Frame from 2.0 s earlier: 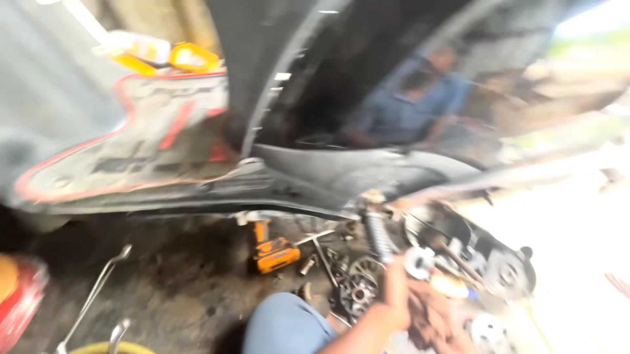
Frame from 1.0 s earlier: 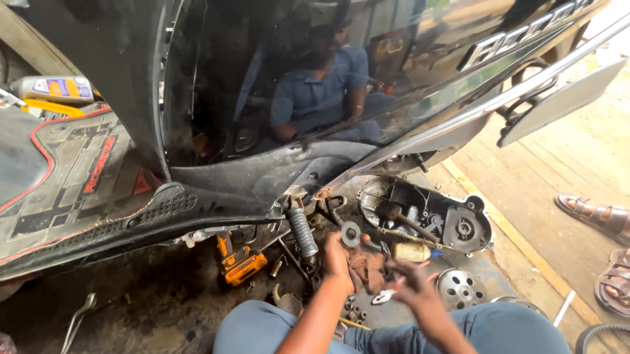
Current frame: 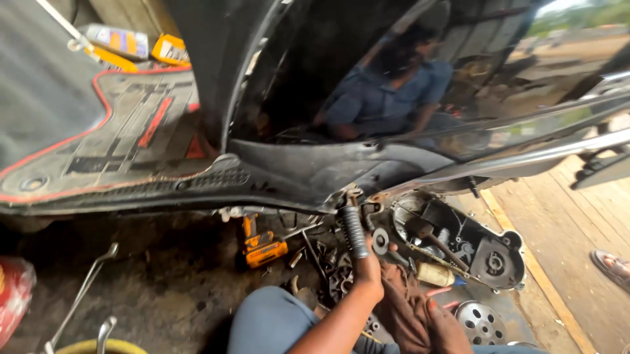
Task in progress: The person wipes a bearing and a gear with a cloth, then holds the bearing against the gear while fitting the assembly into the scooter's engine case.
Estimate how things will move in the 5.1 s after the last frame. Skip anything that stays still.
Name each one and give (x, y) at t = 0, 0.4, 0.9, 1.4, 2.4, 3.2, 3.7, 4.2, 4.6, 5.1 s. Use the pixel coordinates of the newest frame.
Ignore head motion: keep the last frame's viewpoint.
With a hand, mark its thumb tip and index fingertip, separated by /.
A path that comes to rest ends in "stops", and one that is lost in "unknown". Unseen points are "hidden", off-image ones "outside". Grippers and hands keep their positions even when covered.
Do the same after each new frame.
round metal gear with bearing: (380, 241) (413, 257) (404, 242) (407, 246) (400, 247) (397, 243) (397, 246) (389, 245) stops
brown cloth rag: (404, 307) (442, 270) (463, 251) (493, 211) (473, 235) (474, 255) (451, 230) (427, 234) (472, 217) (472, 227)
left hand: (371, 237)/(383, 236) (396, 249)/(408, 248) (394, 244)/(404, 243) (395, 243)/(407, 245) (390, 244)/(401, 238) (383, 240)/(400, 239) (386, 241)/(397, 236) (378, 239)/(392, 237) stops
right hand: (432, 303)/(412, 296) (463, 278)/(439, 266) (486, 215)/(476, 212) (485, 179)/(492, 174) (457, 210)/(454, 185) (485, 216)/(472, 224) (445, 203)/(453, 196) (442, 205)/(444, 203) (475, 197)/(487, 183) (470, 220)/(476, 203)

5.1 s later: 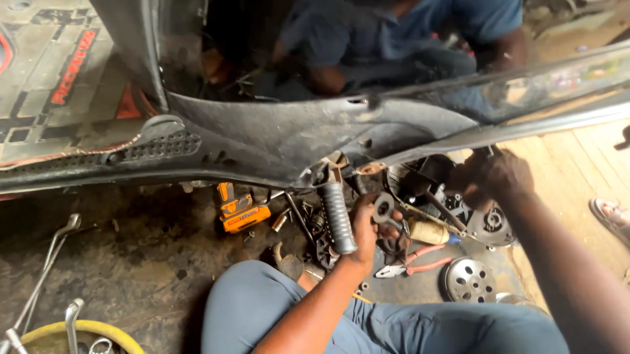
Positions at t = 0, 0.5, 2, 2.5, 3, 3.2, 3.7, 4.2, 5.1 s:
round metal gear with bearing: (383, 207) (384, 207) hidden hidden hidden (402, 221) (415, 234) (420, 234) (409, 232)
brown cloth rag: (472, 182) (443, 182) hidden hidden (401, 253) (471, 256) (455, 261) (432, 258) (439, 266)
right hand: (472, 175)/(480, 156) (453, 166)/(463, 154) outside outside (596, 283)/(578, 264) (512, 272)/(497, 257) (486, 254)/(461, 235) (452, 251)/(450, 238) (452, 249)/(439, 239)

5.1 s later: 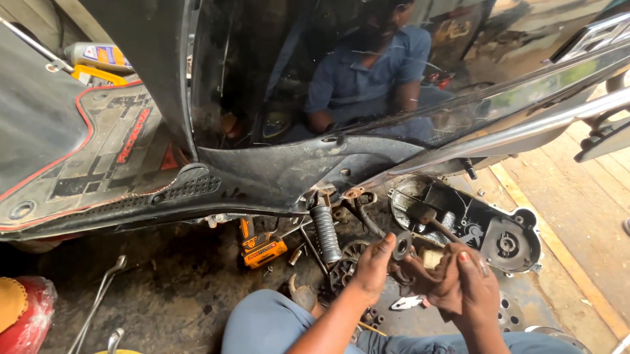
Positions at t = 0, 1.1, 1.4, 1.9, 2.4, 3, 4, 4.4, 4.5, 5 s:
round metal gear with bearing: (402, 246) (422, 257) (424, 258) (401, 248) (405, 248) (420, 266) (375, 231) (392, 237) (389, 236) (395, 240)
brown cloth rag: (440, 281) (425, 280) (418, 287) (424, 279) (409, 285) (428, 292) (402, 261) (414, 263) stops
left hand: (393, 239)/(408, 251) (422, 263)/(414, 258) (422, 263)/(418, 261) (389, 238)/(406, 248) (400, 249)/(404, 252) (425, 277)/(423, 242) (389, 244)/(370, 218) (407, 250)/(383, 220) (407, 249)/(382, 220) (409, 249)/(388, 219)
right hand: (451, 262)/(439, 252) (418, 264)/(426, 255) (420, 265)/(427, 258) (438, 264)/(440, 255) (414, 265)/(411, 258) (433, 263)/(429, 250) (401, 308)/(394, 260) (388, 322)/(392, 272) (397, 323)/(396, 273) (407, 321)/(402, 273)

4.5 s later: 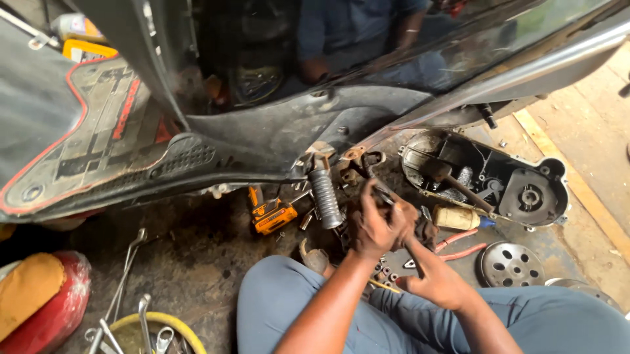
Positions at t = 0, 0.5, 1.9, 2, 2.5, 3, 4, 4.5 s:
round metal gear with bearing: (384, 197) (391, 200) hidden hidden (384, 203) (393, 225) (349, 198) (371, 210)
brown cloth rag: (412, 222) (415, 225) (459, 228) (462, 228) (447, 230) (414, 244) (389, 232) (397, 229)
left hand: (403, 209)/(376, 181) (407, 208)/(382, 180) (379, 199)/(372, 179) (369, 188)/(365, 169) (368, 192)/(394, 201) (381, 207)/(404, 212) (338, 187)/(359, 193) (357, 194)/(387, 207)
right hand: (398, 284)/(396, 233) (408, 280)/(403, 233) (448, 226)/(441, 222) (459, 220)/(450, 217) (469, 219)/(463, 215) (431, 220)/(423, 229) (433, 232)/(428, 226) (399, 236)/(401, 224)

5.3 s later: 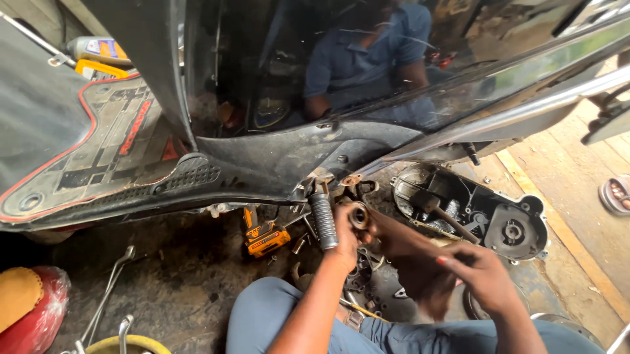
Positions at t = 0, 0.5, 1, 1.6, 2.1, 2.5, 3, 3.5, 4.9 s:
round metal gear with bearing: (358, 216) (399, 241) (408, 252) (408, 253) (407, 248) (406, 247) (412, 247) stops
brown cloth rag: (415, 261) (423, 283) (424, 266) (418, 275) (413, 270) (406, 281) (426, 256) (415, 281) (420, 277)
left hand: (348, 202)/(364, 212) (393, 220)/(404, 242) (408, 228)/(414, 248) (411, 228)/(415, 246) (407, 223)/(411, 241) (406, 227)/(412, 237) (410, 231)/(415, 243) (409, 225)/(415, 233) (414, 227)/(417, 245)
right hand: (439, 259)/(438, 259) (422, 254)/(430, 241) (420, 247)/(422, 238) (418, 244)/(423, 237) (414, 248)/(412, 234) (418, 254)/(416, 237) (426, 248)/(430, 239) (422, 252)/(420, 241) (427, 248)/(428, 241)

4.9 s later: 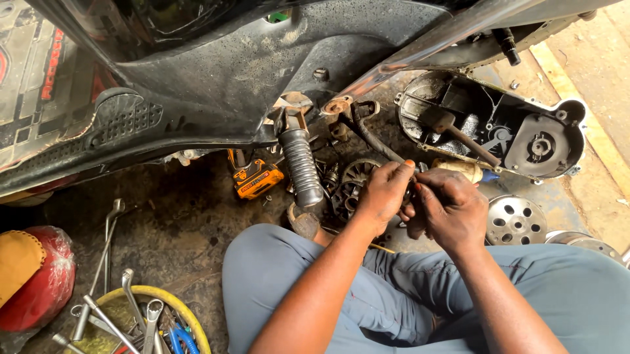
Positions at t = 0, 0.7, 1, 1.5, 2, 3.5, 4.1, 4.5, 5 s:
round metal gear with bearing: (411, 185) (414, 183) (407, 189) (409, 189) (400, 184) (408, 185) (400, 184) (395, 183) (389, 182)
brown cloth rag: (416, 216) (404, 232) (425, 209) (427, 202) (409, 229) (406, 221) (393, 241) (403, 222) (418, 214)
left hand: (409, 161)/(413, 181) (409, 176)/(410, 182) (397, 160)/(408, 182) (402, 161)/(415, 179) (391, 163)/(398, 171) (405, 172)/(404, 177) (409, 174)/(404, 178) (409, 173)/(403, 179) (385, 162)/(394, 168)
right hand: (424, 184)/(425, 176) (415, 191)/(415, 189) (427, 186)/(428, 180) (421, 187)/(416, 174) (413, 190)/(412, 175) (410, 197)/(416, 187) (402, 205)/(407, 202) (410, 194)/(417, 189) (448, 188)/(438, 182)

